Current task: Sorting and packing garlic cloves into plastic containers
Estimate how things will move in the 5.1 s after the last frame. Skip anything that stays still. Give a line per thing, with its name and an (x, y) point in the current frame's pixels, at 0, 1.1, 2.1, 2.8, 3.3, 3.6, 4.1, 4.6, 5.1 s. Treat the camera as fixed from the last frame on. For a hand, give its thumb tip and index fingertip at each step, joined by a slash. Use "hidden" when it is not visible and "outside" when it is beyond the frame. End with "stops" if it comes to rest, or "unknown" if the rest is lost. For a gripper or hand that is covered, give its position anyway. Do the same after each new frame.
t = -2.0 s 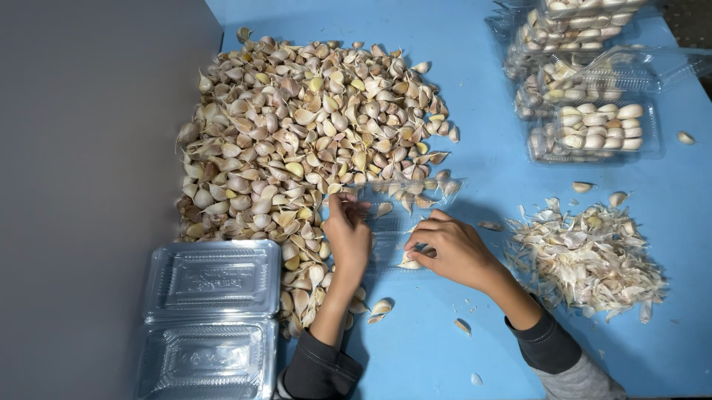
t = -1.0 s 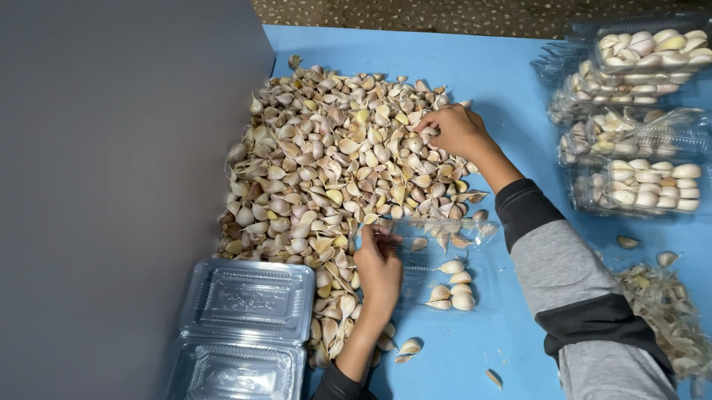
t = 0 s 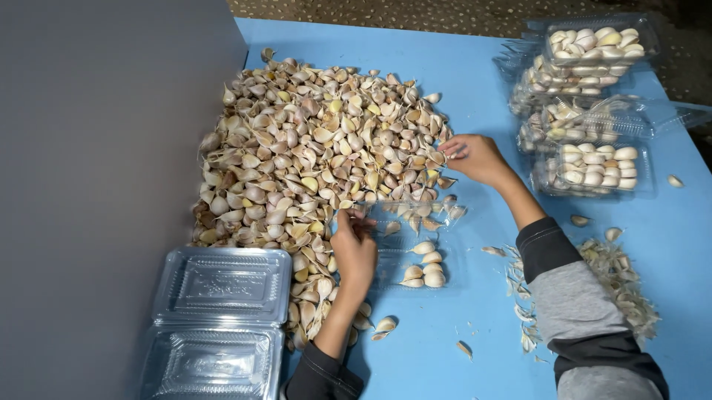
cream garlic clove with pointed tip: (496, 146) hidden (412, 265) stops
ivory garlic clove: hidden hidden hidden hidden hidden hidden (407, 129) (450, 138) (431, 251)
right hand: (450, 165)/(442, 150) (482, 173)/(482, 152) (416, 264)/(417, 265) (418, 265)/(419, 266) (444, 241)/(437, 237) (441, 148)/(434, 137) (406, 138)/(406, 124) (443, 150)/(440, 131) (430, 262)/(430, 245)

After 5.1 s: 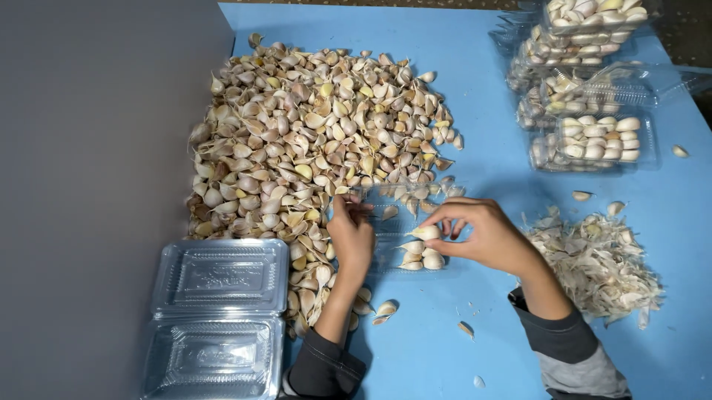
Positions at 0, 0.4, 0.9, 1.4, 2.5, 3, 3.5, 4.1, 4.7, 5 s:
ivory garlic clove: (427, 232) (401, 236) (403, 236) hidden (402, 230) (402, 230) (402, 230) hidden hidden hidden
plump white garlic clove: hidden hidden hidden hidden (404, 69) (407, 71) (436, 97) (402, 232) (393, 260) (393, 262)
right hand: (427, 243)/(426, 226) (400, 240)/(400, 234) (405, 245)/(402, 232) (405, 241)/(402, 237) (406, 72)/(406, 67) (405, 80)/(406, 72) (443, 96)/(427, 62) (406, 246)/(399, 226) (394, 266)/(396, 257) (391, 258)/(395, 257)

